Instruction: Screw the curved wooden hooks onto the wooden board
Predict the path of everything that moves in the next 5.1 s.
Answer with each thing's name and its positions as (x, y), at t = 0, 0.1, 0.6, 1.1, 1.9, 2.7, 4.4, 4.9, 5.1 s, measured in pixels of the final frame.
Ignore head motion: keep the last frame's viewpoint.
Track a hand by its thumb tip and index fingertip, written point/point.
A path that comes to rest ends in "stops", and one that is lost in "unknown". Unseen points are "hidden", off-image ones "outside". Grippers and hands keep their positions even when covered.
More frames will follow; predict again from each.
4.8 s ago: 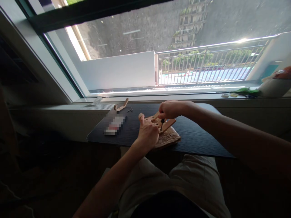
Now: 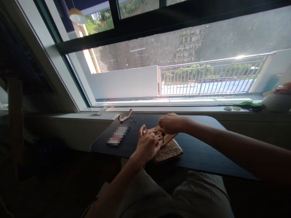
black-handled screwdriver: (163, 134) (163, 135) (165, 134) (163, 134) (161, 134) (176, 141) (179, 143) stops
left hand: (161, 144)/(158, 148) (160, 144)/(159, 147) (160, 145)/(159, 147) (161, 145)/(159, 146) (161, 145)/(158, 147) (149, 146)/(146, 140) (131, 121)/(129, 119) (130, 119)/(130, 119) (135, 116)/(135, 116)
right hand: (161, 131)/(163, 129) (161, 133)/(162, 129) (164, 133)/(167, 130) (160, 133)/(163, 131) (157, 131)/(159, 131) (175, 130)/(175, 136) (184, 135)/(182, 142) stops

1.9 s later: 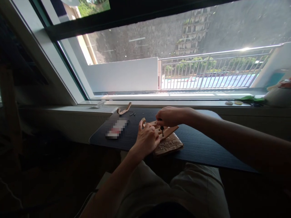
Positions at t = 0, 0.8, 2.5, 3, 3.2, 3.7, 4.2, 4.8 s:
black-handled screwdriver: (162, 128) (176, 135) (179, 137) (180, 137) (180, 137) (179, 137) (180, 137) (188, 140)
left hand: (161, 139)/(158, 141) (149, 140)/(146, 134) (131, 114)/(128, 112) (129, 112)/(129, 113) (134, 109)/(135, 109) (159, 132)/(160, 136) (157, 134)/(158, 138) (157, 136)/(160, 138)
right hand: (157, 125)/(159, 125) (176, 124)/(175, 130) (184, 129)/(182, 136) (185, 129)/(183, 135) (185, 129)/(183, 135) (185, 129)/(182, 135) (185, 129)/(182, 135) (191, 128)/(189, 134)

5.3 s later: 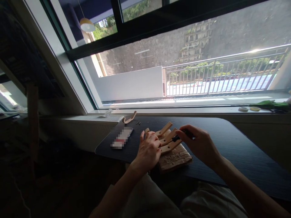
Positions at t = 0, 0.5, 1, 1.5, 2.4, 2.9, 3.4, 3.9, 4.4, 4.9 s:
black-handled screwdriver: (175, 139) (169, 141) (164, 136) (162, 137) (163, 136) (160, 137) (158, 137) (157, 136) (159, 136) (161, 137)
left hand: (160, 148)/(162, 148) (160, 147)/(162, 148) (161, 147)/(161, 150) (161, 149)/(162, 150) (160, 150)/(163, 145) (154, 154)/(152, 146) (155, 153)/(153, 148) (155, 152)/(153, 148) (155, 154)/(154, 148) (159, 151)/(159, 144)
right hand: (178, 133)/(179, 133) (171, 137)/(171, 137) (164, 136)/(166, 135) (161, 135)/(163, 136) (165, 138)/(163, 138) (164, 138)/(161, 141) (162, 137)/(160, 141) (161, 136)/(159, 140) (163, 137)/(159, 139) (164, 138)/(161, 140)

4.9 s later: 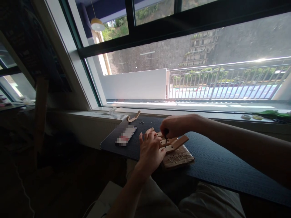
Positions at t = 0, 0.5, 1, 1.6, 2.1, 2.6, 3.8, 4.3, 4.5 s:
left hand: (164, 149)/(164, 142) (166, 146)/(167, 148) (166, 147)/(167, 147) (160, 151)/(157, 144) (159, 151)/(157, 141) (166, 149)/(167, 145) (165, 147)/(167, 149) (159, 145)/(160, 136) (132, 135)/(135, 128)
right hand: (170, 136)/(166, 138) (170, 136)/(166, 139) (169, 137)/(164, 139) (168, 136)/(165, 139) (168, 138)/(162, 136) (169, 139)/(164, 139) (163, 131)/(164, 134) (167, 134)/(163, 136) (167, 134)/(162, 135)

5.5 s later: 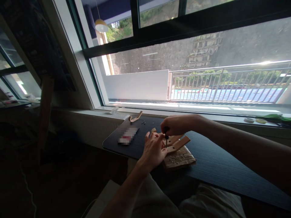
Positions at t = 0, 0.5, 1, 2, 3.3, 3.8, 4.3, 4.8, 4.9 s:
left hand: (166, 148)/(167, 141) (166, 148)/(170, 134) (165, 146)/(168, 134) (165, 146)/(168, 142) (160, 148)/(162, 139) (160, 150)/(163, 143) (160, 150)/(163, 142) (162, 150)/(163, 137) (164, 150)/(164, 135)

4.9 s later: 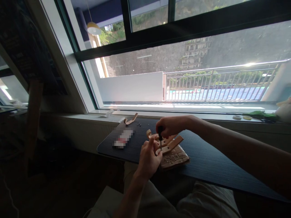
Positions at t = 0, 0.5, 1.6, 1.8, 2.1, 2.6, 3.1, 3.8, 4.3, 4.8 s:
left hand: (159, 151)/(159, 136) (161, 152)/(152, 140) (170, 168)/(165, 151) (173, 169)/(164, 149) (172, 165)/(163, 147) stops

